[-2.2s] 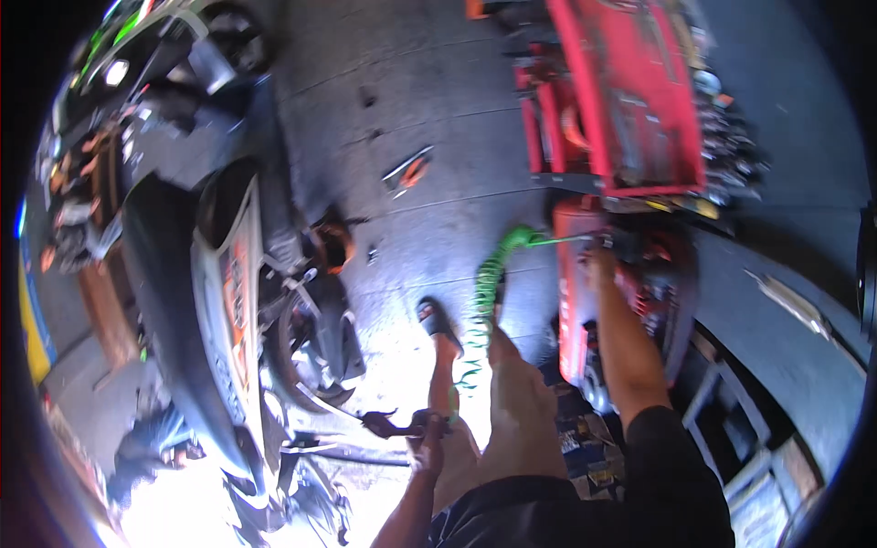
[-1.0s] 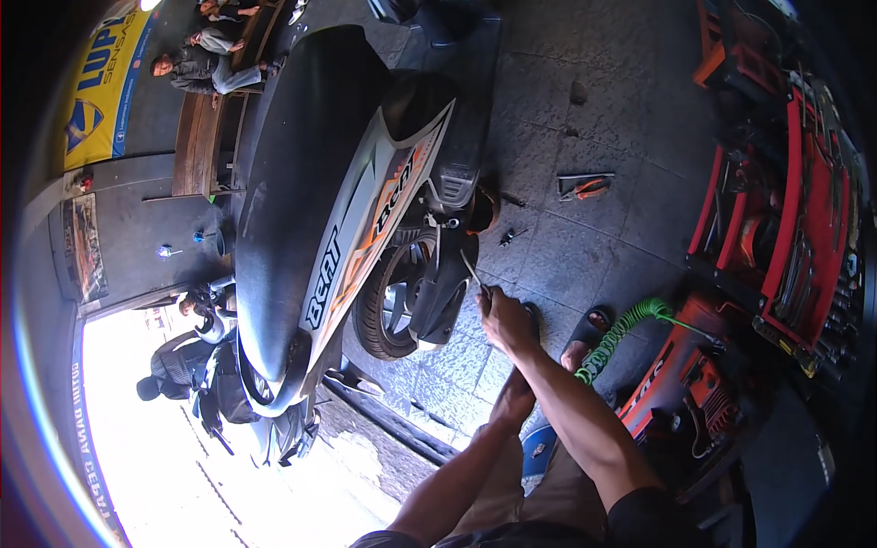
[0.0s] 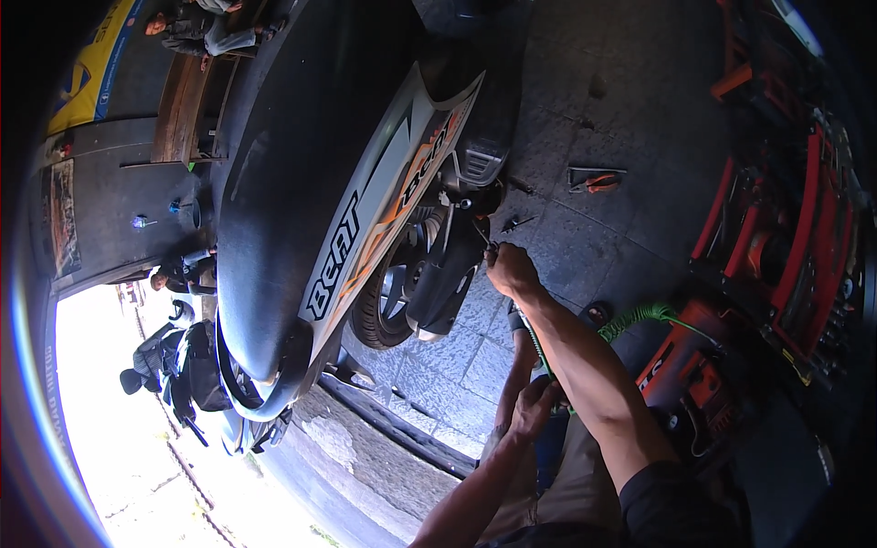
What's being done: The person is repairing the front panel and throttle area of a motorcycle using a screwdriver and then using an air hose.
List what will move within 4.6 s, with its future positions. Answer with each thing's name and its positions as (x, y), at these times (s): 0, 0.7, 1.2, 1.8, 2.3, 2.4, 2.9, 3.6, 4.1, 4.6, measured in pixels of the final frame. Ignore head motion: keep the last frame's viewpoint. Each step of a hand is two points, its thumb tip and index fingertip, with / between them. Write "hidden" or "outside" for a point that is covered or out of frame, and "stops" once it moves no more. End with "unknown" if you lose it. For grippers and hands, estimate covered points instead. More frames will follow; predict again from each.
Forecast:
air blow gun with metal nozzle: (495, 259) (496, 255) (547, 318) (295, 314) (358, 287) (361, 285) (365, 283) (352, 276) stops
green coiled air hose: (612, 329) (590, 334) (497, 416) (302, 430) (332, 388) (335, 387) (340, 386) (332, 383) stops
left hand: (554, 380)/(561, 382) (555, 385)/(563, 389) (540, 465)/(555, 443) (286, 460)/(299, 464) (286, 383)/(298, 397) (287, 380)/(300, 394) (294, 378)/(306, 389) (290, 374)/(304, 388) stops

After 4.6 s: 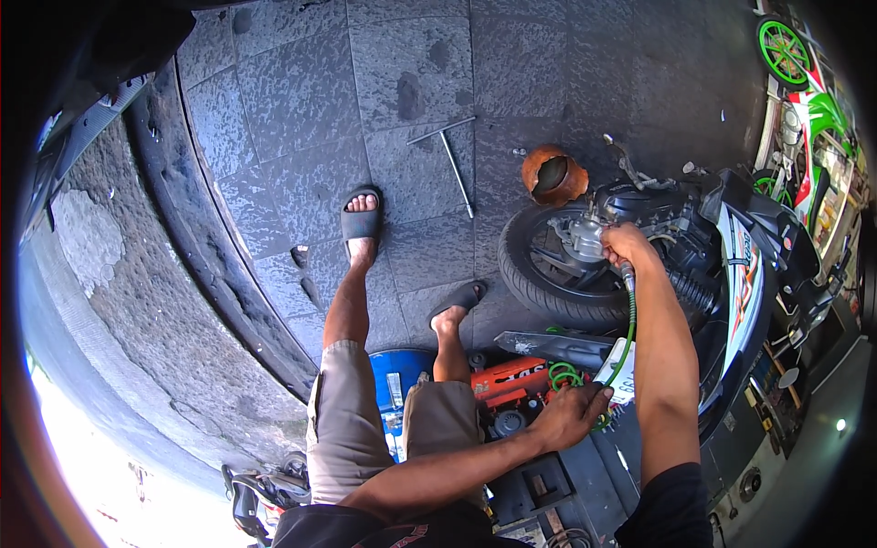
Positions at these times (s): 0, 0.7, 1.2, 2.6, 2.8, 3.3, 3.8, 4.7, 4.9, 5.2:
air blow gun with metal nozzle: (612, 247) (613, 247) (615, 249) (649, 273) (577, 328) (623, 500) (609, 494) (617, 497) stops
green coiled air hose: (566, 377) (567, 378) (566, 378) (555, 386) (547, 426) (587, 457) (616, 455) (584, 423) stops
left hand: (610, 390)/(597, 402) (613, 392)/(600, 405) (613, 392)/(602, 403) (584, 400)/(575, 409) (528, 467)/(517, 462) (508, 446)/(507, 438) (581, 455)/(580, 449) (541, 370)/(538, 365) (548, 341)/(540, 339) (543, 325)/(532, 322)
right hand: (604, 239)/(606, 248) (604, 240)/(607, 249) (606, 242)/(608, 251) (646, 253)/(639, 262) (556, 310)/(545, 307) (610, 483)/(611, 477) (604, 491)/(601, 485) (563, 477)/(561, 477) (566, 444)/(562, 439) (554, 373)/(548, 373)

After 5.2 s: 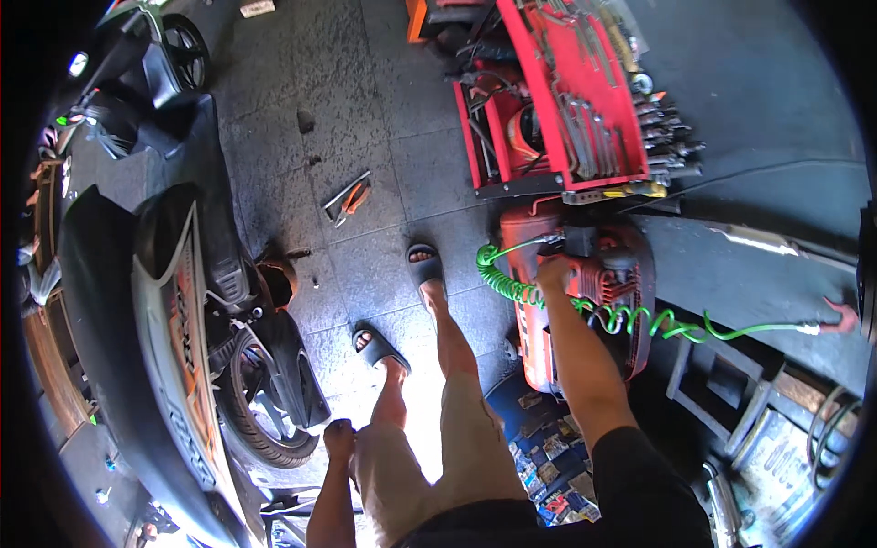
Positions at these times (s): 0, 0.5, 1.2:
left hand: (341, 426)/(345, 429) (373, 412)/(376, 409) (394, 500)/(400, 504)
right hand: (534, 262)/(534, 269) (553, 253)/(554, 245) (391, 322)/(395, 322)

